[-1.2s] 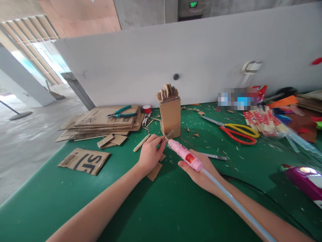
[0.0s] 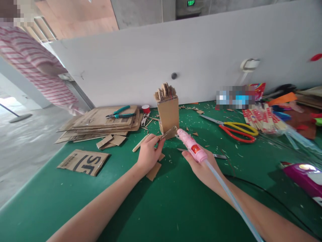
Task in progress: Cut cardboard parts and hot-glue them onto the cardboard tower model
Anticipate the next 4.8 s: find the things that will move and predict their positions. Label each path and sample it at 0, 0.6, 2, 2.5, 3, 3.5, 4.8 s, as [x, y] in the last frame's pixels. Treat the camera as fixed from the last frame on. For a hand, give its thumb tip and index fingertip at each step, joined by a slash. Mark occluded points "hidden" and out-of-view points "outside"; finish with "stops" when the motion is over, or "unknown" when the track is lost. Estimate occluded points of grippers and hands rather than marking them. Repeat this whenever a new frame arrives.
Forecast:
pink hot glue gun: [192, 145] [185, 151] [182, 153] [185, 149] [181, 154] [185, 149] [188, 146]
right hand: [183, 152]/[189, 158] [178, 159]/[187, 163] [177, 160]/[184, 163] [178, 157]/[186, 162] [176, 160]/[185, 164] [178, 158]/[184, 161] [180, 155]/[182, 157]

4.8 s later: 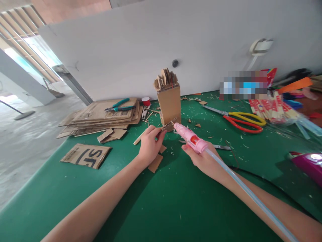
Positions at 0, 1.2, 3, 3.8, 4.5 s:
pink hot glue gun: [190, 137] [192, 135] hidden [209, 109] [209, 109]
small rectangular cardboard piece: [168, 128] [169, 126] [168, 132] stops
left hand: [164, 131]/[162, 138] [164, 131]/[162, 138] [165, 136]/[157, 133] [165, 137]/[165, 138] [166, 138]/[164, 137]

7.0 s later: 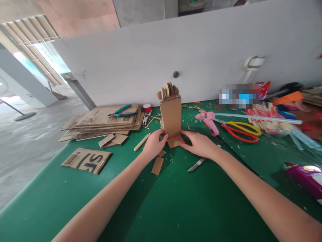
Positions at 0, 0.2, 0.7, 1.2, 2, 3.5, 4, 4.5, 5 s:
cardboard tower model: [171, 113] [174, 111] [164, 111] [163, 111] [162, 114] [162, 121] stops
small rectangular cardboard piece: [176, 141] [176, 141] [173, 140] [173, 137] [172, 138] [167, 126] [167, 128] stops
left hand: [167, 135]/[168, 137] [167, 132]/[167, 135] [164, 128]/[163, 134] [163, 127]/[161, 133] [161, 127]/[160, 132] [161, 129]/[159, 133] [160, 128]/[163, 121] [164, 128]/[165, 132] [164, 128]/[161, 135]
right hand: [181, 144]/[179, 133] [182, 145]/[181, 128] [180, 146]/[175, 137] [181, 141]/[179, 134] [190, 133]/[187, 133] [173, 120]/[170, 121] [172, 124]/[169, 125] [174, 124]/[171, 126] [175, 125]/[171, 125]

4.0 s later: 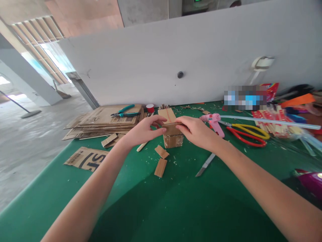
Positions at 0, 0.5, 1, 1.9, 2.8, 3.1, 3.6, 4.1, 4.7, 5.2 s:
left hand: [165, 130]/[168, 122] [169, 129]/[169, 133] [169, 130]/[166, 136] [169, 130]/[165, 136] [169, 130]/[165, 136] [169, 130]/[166, 136] [169, 130]/[164, 136] [169, 130]/[167, 136] stops
right hand: [178, 126]/[174, 126] [180, 126]/[176, 127] [181, 126]/[176, 127] [179, 138]/[172, 138] [171, 143]/[177, 145] [170, 139]/[172, 142] [153, 211]/[155, 213] [192, 134]/[189, 129] [186, 128]/[184, 132] [185, 129]/[184, 133]

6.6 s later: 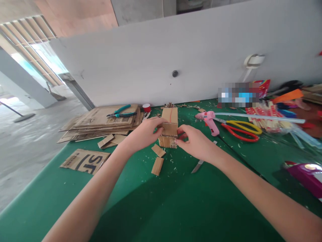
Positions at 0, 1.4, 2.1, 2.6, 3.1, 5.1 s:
pink hot glue gun: [207, 119] [192, 127] [215, 138] hidden hidden [216, 103]
right hand: [177, 141]/[175, 136] [196, 131]/[198, 128] [209, 148]/[210, 148] unknown

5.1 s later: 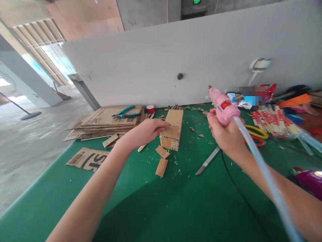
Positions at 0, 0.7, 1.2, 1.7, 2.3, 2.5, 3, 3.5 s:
pink hot glue gun: [223, 106] [178, 162] [169, 157] [171, 158] [176, 160] [177, 160] [181, 161] [186, 163]
right hand: [210, 114]/[209, 113] [186, 167]/[184, 162] [178, 162]/[179, 159] [180, 164]/[181, 162] [188, 166]/[187, 165] [189, 166]/[188, 166] [193, 168]/[194, 168] [199, 169]/[200, 170]

